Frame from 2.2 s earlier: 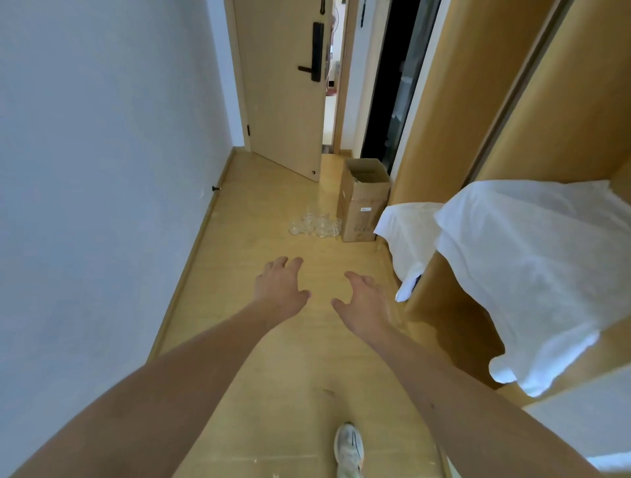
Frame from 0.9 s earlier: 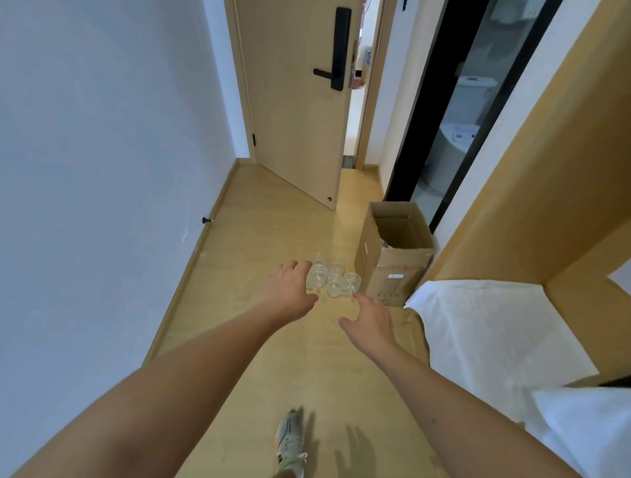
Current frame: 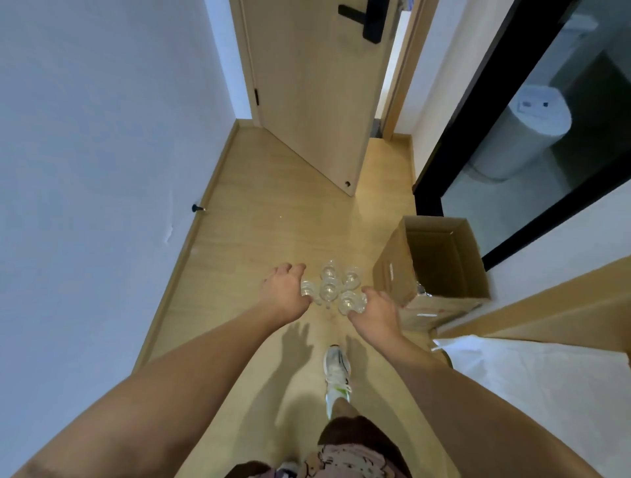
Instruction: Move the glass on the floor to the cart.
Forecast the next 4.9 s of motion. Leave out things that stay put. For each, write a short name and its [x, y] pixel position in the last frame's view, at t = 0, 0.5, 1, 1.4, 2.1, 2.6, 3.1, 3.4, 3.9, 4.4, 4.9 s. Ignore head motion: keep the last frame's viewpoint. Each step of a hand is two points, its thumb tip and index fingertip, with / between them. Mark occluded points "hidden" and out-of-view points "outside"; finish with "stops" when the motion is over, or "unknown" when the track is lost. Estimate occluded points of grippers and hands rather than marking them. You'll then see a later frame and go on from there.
clear glass mug: [307, 290] [307, 290] [307, 290] [307, 290] [307, 290] [305, 291] [299, 286] [292, 267] [249, 164] outside hidden
clear glass mug: [329, 290] [329, 290] [329, 290] [329, 290] [329, 290] [331, 288] [328, 289] [330, 269] [297, 155] outside hidden
left hand: [311, 295]/[302, 263] [324, 275]/[312, 260] [324, 296]/[312, 287] [323, 311]/[314, 305] [322, 302]/[320, 302] [320, 298]/[323, 298] [305, 297]/[304, 299] [297, 279]/[300, 278] [252, 166]/[255, 165] outside unknown
right hand: [348, 310]/[363, 291] [353, 276]/[364, 267] [343, 296]/[347, 290] [330, 308]/[333, 304] [325, 301]/[331, 300] [325, 300]/[322, 302] [328, 297]/[326, 301] [330, 273]/[330, 281] [292, 168]/[305, 166] outside/[174, 3] outside

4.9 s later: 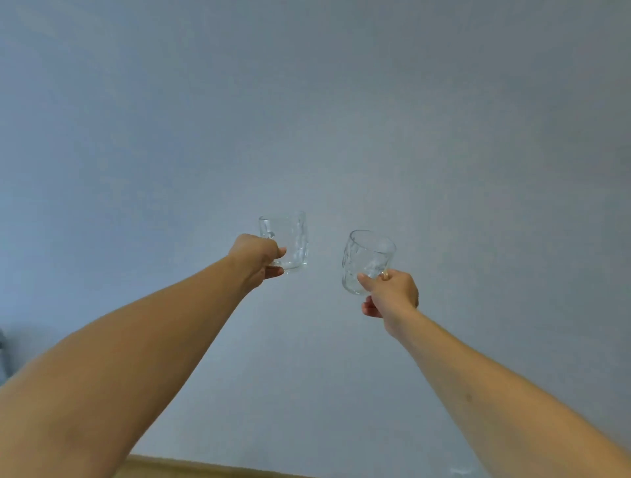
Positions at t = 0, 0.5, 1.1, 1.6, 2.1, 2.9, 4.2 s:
clear glass mug: [284, 240] outside outside outside outside outside outside
clear glass mug: [367, 261] [115, 265] outside outside outside outside outside
left hand: [280, 256]/[271, 247] outside outside outside outside outside outside
right hand: [361, 276]/[383, 286] [122, 281]/[148, 291] outside outside outside outside outside

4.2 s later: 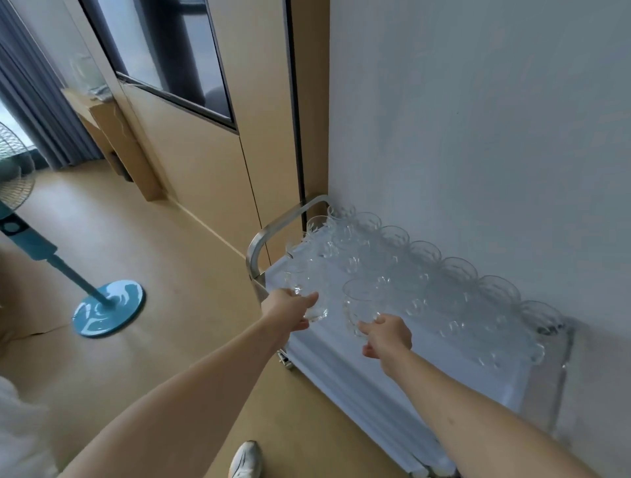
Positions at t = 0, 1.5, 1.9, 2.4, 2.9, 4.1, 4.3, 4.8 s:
clear glass mug: [305, 293] [330, 268] [332, 275] [333, 275] [338, 270] [333, 259] [331, 266] [331, 266]
clear glass mug: [366, 304] [362, 298] [364, 302] [362, 298] [364, 296] [361, 283] [361, 289] [361, 289]
left hand: [315, 292]/[303, 303] [328, 285]/[330, 303] [338, 297]/[319, 303] [324, 291]/[332, 250] [339, 284]/[337, 253] [330, 277]/[331, 242] [318, 258]/[329, 224] [337, 252]/[355, 217]
right hand: [360, 326]/[370, 331] [352, 322]/[358, 333] [354, 318]/[367, 325] [342, 306]/[386, 298] [346, 305]/[389, 293] [346, 300]/[385, 274] [347, 291]/[386, 266] [350, 290]/[397, 271]

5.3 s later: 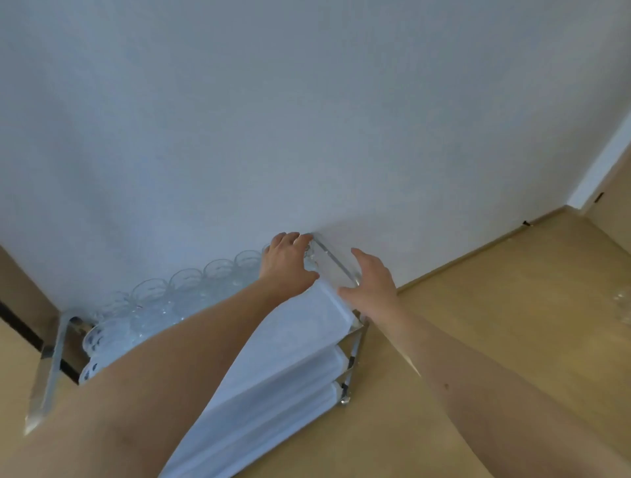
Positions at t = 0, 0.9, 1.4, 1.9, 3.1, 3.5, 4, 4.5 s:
left hand: [316, 273]/[308, 234] [605, 271]/[603, 236] [625, 255]/[630, 231] [626, 233]/outside outside outside outside outside
right hand: [337, 288]/[353, 249] [629, 292]/outside outside outside outside outside outside outside

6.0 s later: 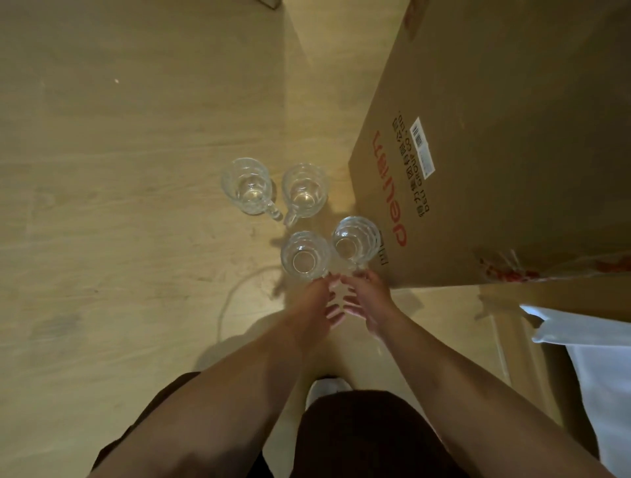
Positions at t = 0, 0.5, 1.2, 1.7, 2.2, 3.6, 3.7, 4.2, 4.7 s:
left hand: [345, 277]/[339, 279] [315, 273]/[322, 275] unknown

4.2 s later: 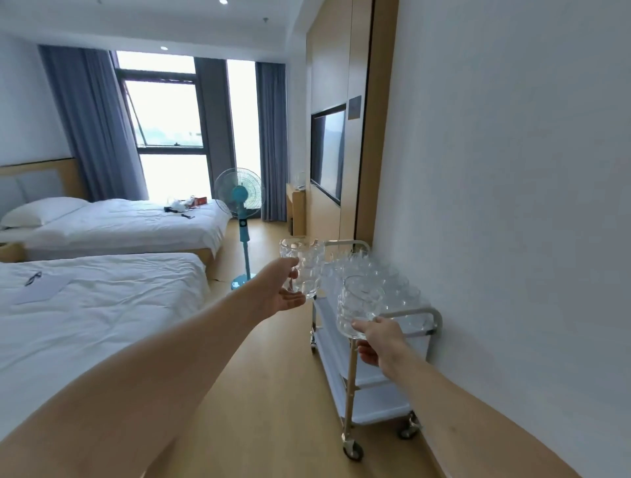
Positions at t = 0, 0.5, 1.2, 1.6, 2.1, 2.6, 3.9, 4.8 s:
clear glass mug: [302, 267] [295, 264] [278, 245] [293, 253] [322, 257] [344, 269] [355, 278] [360, 280]
clear glass mug: [360, 306] [342, 282] [313, 259] [325, 265] [346, 273] [361, 283] [363, 298] [365, 294]
left hand: [300, 263]/[299, 279] [293, 261]/[293, 272] [277, 245]/[275, 253] [292, 252]/[290, 258] [322, 257]/[318, 262] [343, 271]/[339, 275] [353, 285]/[340, 285] [353, 285]/[363, 276]
right hand: [351, 324]/[357, 329] [337, 300]/[342, 303] [307, 272]/[311, 272] [319, 275]/[322, 275] [339, 285]/[342, 282] [351, 295]/[353, 291] [348, 296]/[359, 308] [352, 295]/[373, 298]

